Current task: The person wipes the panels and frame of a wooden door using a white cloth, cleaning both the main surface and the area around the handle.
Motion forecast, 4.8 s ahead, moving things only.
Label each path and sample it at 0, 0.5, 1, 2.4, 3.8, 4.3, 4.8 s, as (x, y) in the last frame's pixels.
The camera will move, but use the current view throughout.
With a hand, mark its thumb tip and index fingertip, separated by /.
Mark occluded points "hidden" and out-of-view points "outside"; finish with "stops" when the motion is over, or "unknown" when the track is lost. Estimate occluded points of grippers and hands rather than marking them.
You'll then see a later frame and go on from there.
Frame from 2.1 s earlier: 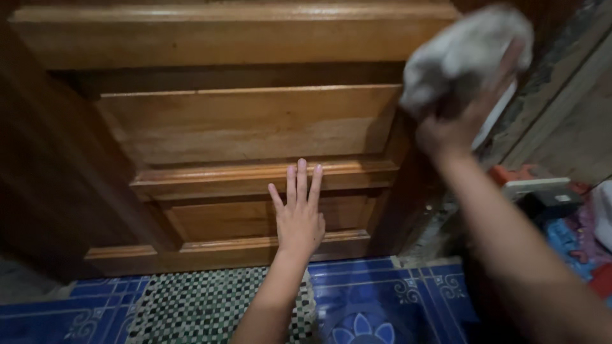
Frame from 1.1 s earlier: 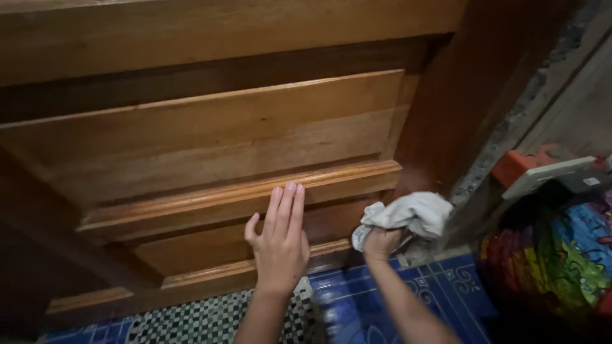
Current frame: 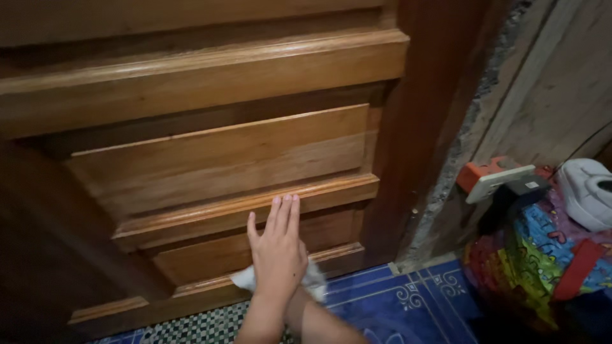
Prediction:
white cloth: (308, 280) (353, 256) (353, 259) outside outside (371, 36) hidden
left hand: (296, 241)/(293, 198) (292, 240)/(286, 199) (290, 241)/(283, 201) (259, 152)/(266, 99) outside outside unknown
right hand: (357, 245)/(362, 249) (348, 245)/(351, 247) (348, 250)/(348, 250) outside outside (358, 65)/(342, 10) unknown

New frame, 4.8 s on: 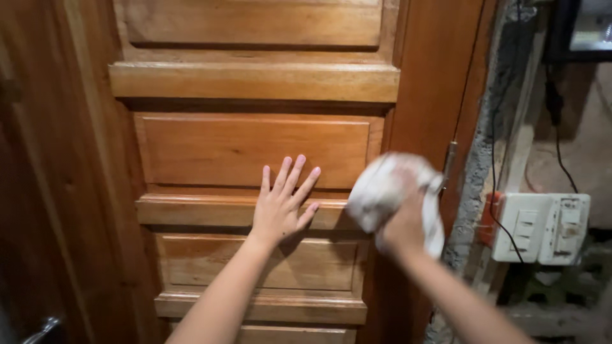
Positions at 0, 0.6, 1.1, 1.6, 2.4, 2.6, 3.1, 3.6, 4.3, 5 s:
white cloth: (394, 198) (343, 190) (195, 179) (288, 238) (169, 177) (126, 80) (155, 282) (94, 155) (123, 279) (167, 224)
left hand: (318, 204)/(318, 169) (211, 193)/(194, 151) (123, 185)/(98, 146) (154, 189)/(137, 154) (50, 175)/(46, 137) (10, 182)/outside (6, 196)/outside (15, 201)/(3, 162) (27, 212)/(14, 174) (36, 219)/(18, 180)
right hand: (368, 217)/(388, 182) (327, 192)/(329, 165) (185, 200)/(178, 187) (289, 254)/(266, 238) (160, 203)/(158, 199) (113, 109)/(107, 94) (137, 294)/(128, 298) (104, 159)/(78, 171) (92, 290)/(96, 276) (153, 257)/(149, 225)

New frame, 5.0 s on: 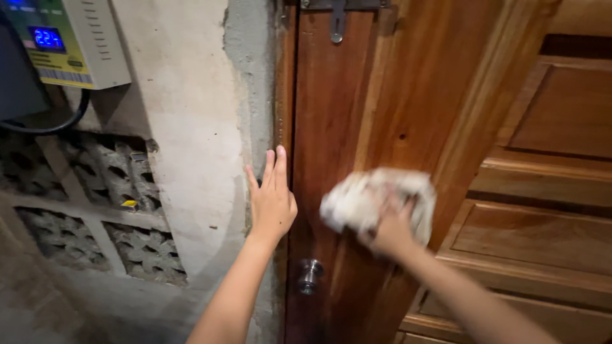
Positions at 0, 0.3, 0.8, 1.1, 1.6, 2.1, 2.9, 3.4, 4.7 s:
white cloth: (378, 203) (354, 264) (387, 72) (364, 172) (385, 119) (388, 93) (390, 89) (350, 227) (339, 262)
left hand: (284, 191)/(281, 151) (297, 195)/(290, 156) (309, 193)/(310, 154) (314, 192)/(311, 156) (303, 190)/(317, 158) (304, 187)/(316, 155) (300, 188)/(316, 155) (301, 190)/(316, 157) (288, 257)/(289, 217)
right hand: (362, 235)/(358, 201) (358, 277)/(335, 265) (370, 116)/(365, 89) (347, 203)/(338, 177) (384, 145)/(349, 122) (365, 129)/(384, 70) (374, 132)/(366, 100) (344, 254)/(334, 234) (344, 285)/(327, 268)

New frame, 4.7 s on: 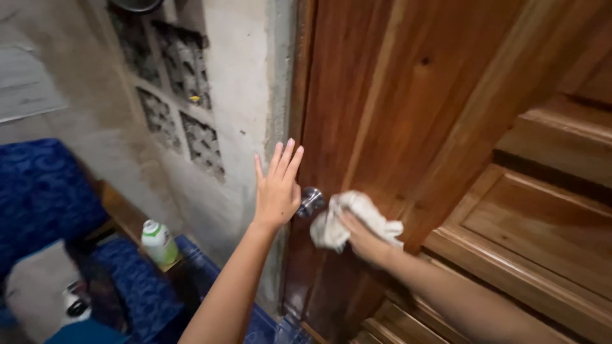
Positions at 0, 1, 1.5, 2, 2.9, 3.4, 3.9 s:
white cloth: (354, 220) (354, 186) (325, 244) (325, 187) (371, 174) (346, 230) (355, 217)
left hand: (291, 183)/(300, 146) (281, 204)/(281, 175) (287, 182)/(294, 161) (284, 178)/(293, 162) (290, 178)/(296, 161) (295, 176)/(300, 158) (319, 194)/(299, 169)
right hand: (352, 242)/(341, 221) (338, 208)/(337, 190) (325, 252)/(315, 241) (310, 202)/(303, 185) (341, 181)/(356, 159) (332, 243)/(330, 226) (345, 227)/(349, 200)

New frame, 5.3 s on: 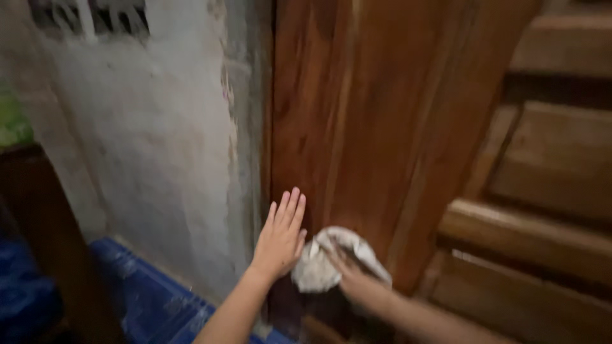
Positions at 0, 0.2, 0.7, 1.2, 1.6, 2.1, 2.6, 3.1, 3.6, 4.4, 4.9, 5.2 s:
white cloth: (337, 260) (357, 209) (386, 182) (338, 337) (359, 286) (330, 329) outside outside outside (332, 342) outside outside
left hand: (305, 231)/(300, 195) (302, 235)/(303, 199) (307, 252)/(301, 209) (311, 269)/(304, 224) (313, 270)/(305, 225) (292, 259)/(306, 229) (294, 259)/(308, 227) (294, 259)/(306, 224) stops
right hand: (354, 281)/(340, 256) (382, 210)/(360, 193) (372, 207)/(385, 158) outside/(337, 329) (366, 320)/(365, 305) outside/(336, 336) outside outside outside/(327, 336) outside outside outside

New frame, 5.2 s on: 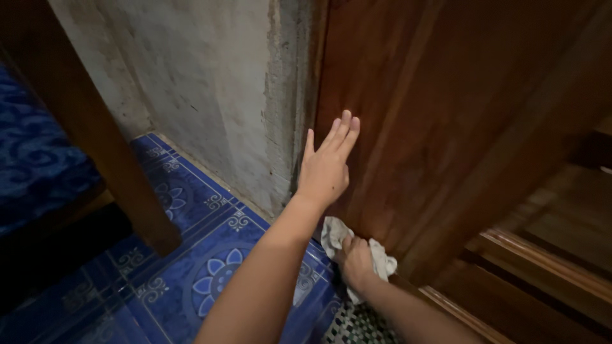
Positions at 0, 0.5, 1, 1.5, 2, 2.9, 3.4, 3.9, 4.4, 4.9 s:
white cloth: (356, 250) (359, 255) (370, 255) (366, 247) (373, 245) (389, 256) (422, 319) (360, 253) (410, 225) (402, 244)
left hand: (336, 164)/(356, 118) (338, 162)/(359, 117) (342, 165)/(341, 121) (338, 186)/(345, 142) stops
right hand: (347, 261)/(346, 257) (352, 263)/(352, 258) (358, 266)/(362, 261) (353, 256)/(349, 244) (357, 262)/(351, 250) (376, 273)/(375, 256) (410, 343)/(412, 335) (366, 272)/(363, 259) (409, 236)/(405, 226) (406, 278)/(398, 260)

